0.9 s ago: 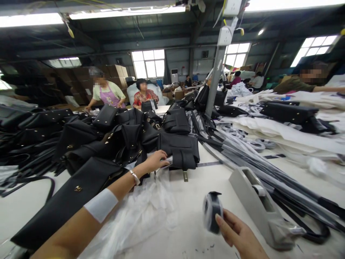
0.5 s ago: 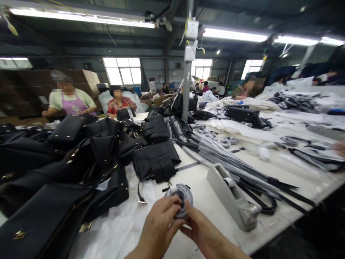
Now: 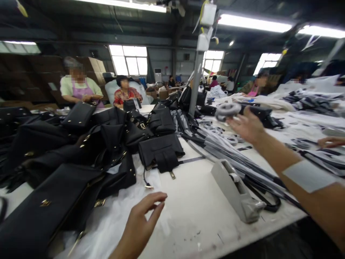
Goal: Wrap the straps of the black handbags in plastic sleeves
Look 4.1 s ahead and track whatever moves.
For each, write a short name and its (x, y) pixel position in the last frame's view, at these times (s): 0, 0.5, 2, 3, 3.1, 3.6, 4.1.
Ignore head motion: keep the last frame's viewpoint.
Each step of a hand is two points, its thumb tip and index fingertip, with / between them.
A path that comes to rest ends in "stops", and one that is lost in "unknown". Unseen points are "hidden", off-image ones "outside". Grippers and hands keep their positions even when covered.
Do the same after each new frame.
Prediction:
black handbag with gold buckle flap: (161, 152) (161, 152) (185, 207) (193, 204) (194, 205) (185, 201) (191, 232)
left hand: (162, 205)/(167, 200) (170, 242)/(169, 216) (147, 246)/(138, 208) (174, 245)/(197, 213) (181, 249)/(212, 218) (187, 182)/(185, 177) (209, 169)/(193, 176)
right hand: (239, 108)/(225, 120) (172, 170)/(173, 163) (203, 175)/(202, 175) (225, 203)/(224, 182) (225, 205)/(224, 183) (231, 212)/(226, 190) (253, 221)/(256, 203)

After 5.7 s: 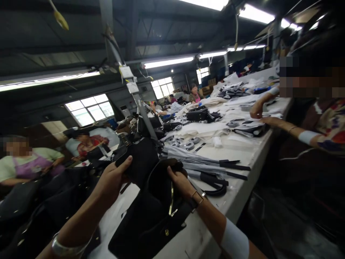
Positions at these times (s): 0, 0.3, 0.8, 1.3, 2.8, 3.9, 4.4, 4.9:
black handbag with gold buckle flap: (151, 205) (151, 236) (158, 258) (153, 253) (155, 231) (158, 238) stops
long black strap in plastic sleeve: hidden hidden hidden hidden hidden (168, 142) outside hidden
left hand: (136, 158)/(136, 161) (117, 193)/(118, 192) (105, 227)/(113, 220) (110, 220)/(117, 218) (147, 258)/(155, 248) outside/(111, 258) outside/(12, 225) unknown

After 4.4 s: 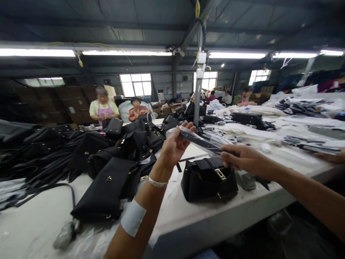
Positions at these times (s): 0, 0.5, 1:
long black strap in plastic sleeve: (201, 142) (133, 215) outside
left hand: (178, 126)/(187, 122) (70, 223)/(86, 210) (155, 251)/outside
right hand: (217, 155)/(221, 163) (184, 206)/(190, 217) outside

